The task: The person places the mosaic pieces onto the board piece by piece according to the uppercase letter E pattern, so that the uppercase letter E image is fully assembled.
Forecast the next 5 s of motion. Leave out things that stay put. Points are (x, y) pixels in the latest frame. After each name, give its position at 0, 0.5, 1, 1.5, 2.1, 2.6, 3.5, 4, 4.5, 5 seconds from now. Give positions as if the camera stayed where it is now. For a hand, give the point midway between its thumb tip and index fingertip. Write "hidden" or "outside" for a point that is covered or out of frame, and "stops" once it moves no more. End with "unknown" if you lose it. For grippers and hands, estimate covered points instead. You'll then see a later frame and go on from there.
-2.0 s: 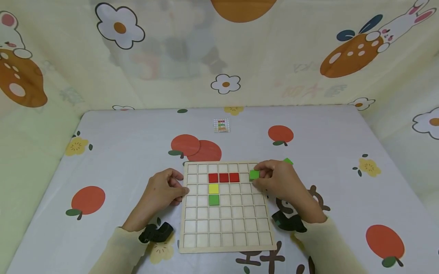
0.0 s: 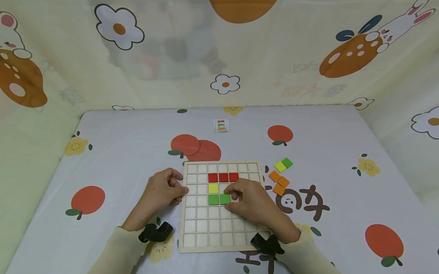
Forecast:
green square tile: (287, 163) (287, 163) (287, 163) (287, 163) (290, 167) (294, 173) (247, 194) (236, 199) stops
right hand: (232, 199) (232, 198) (282, 161) (291, 163) (295, 166) (297, 173) (253, 193) (244, 200) stops

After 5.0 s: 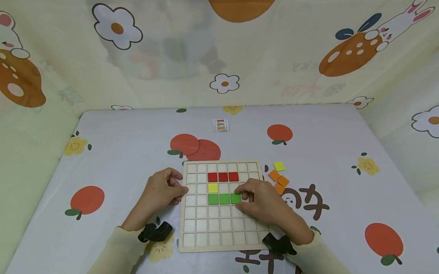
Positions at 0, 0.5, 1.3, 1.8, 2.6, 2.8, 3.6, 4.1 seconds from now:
yellow square tile: (279, 166) (279, 166) (279, 167) (286, 167) (276, 174) (259, 182) (217, 209) (214, 210)
right hand: (243, 199) (277, 165) (287, 166) (291, 164) (281, 175) (266, 182) (226, 208) (223, 210)

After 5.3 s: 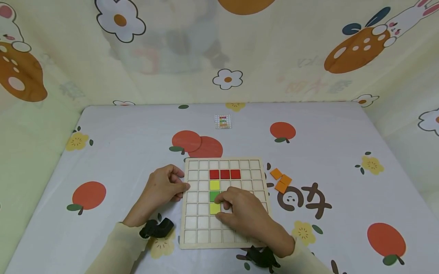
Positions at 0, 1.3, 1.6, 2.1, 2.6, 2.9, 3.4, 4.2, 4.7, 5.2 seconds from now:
orange square tile: (276, 174) (277, 173) (277, 173) (273, 172) (274, 174) (275, 173) (274, 173) (227, 216) (217, 221) (216, 221)
right hand: (224, 208) (282, 174) (283, 175) (280, 170) (279, 172) (279, 172) (278, 173) (233, 215) (224, 220) (223, 221)

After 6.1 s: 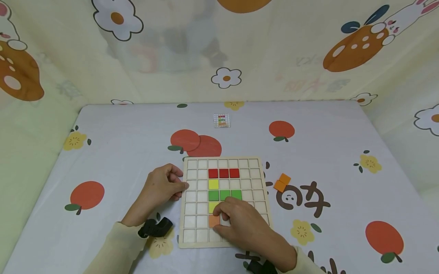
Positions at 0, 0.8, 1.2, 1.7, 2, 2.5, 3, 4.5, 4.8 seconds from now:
orange square tile: (280, 186) (279, 185) (279, 186) (276, 192) (277, 196) (279, 199) (259, 203) (227, 220) (227, 220)
right hand: (221, 221) (287, 187) (286, 188) (286, 189) (283, 190) (283, 199) (264, 203) (235, 220) (234, 220)

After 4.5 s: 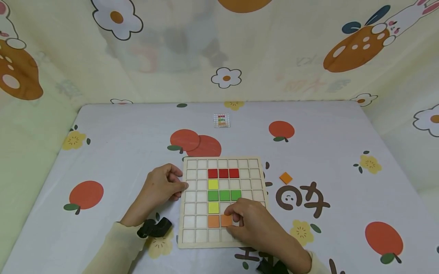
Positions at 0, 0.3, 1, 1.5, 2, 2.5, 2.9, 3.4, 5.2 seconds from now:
orange square tile: (286, 178) (286, 178) (286, 178) (286, 178) (286, 178) (286, 178) (286, 177) (284, 181) (247, 210)
right hand: (234, 221) (234, 221) (233, 221) (233, 221) (233, 220) (253, 202) (290, 177) (289, 182) (252, 210)

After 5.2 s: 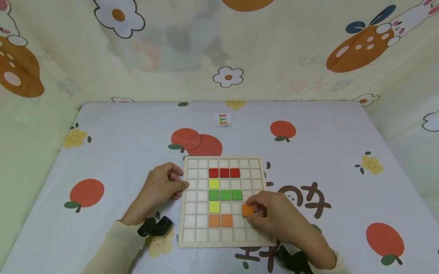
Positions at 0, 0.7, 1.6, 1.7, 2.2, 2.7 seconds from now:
orange square tile: (248, 211) (240, 218) stops
right hand: (253, 210) (246, 218) (246, 219) (246, 219) (246, 219) (245, 215)

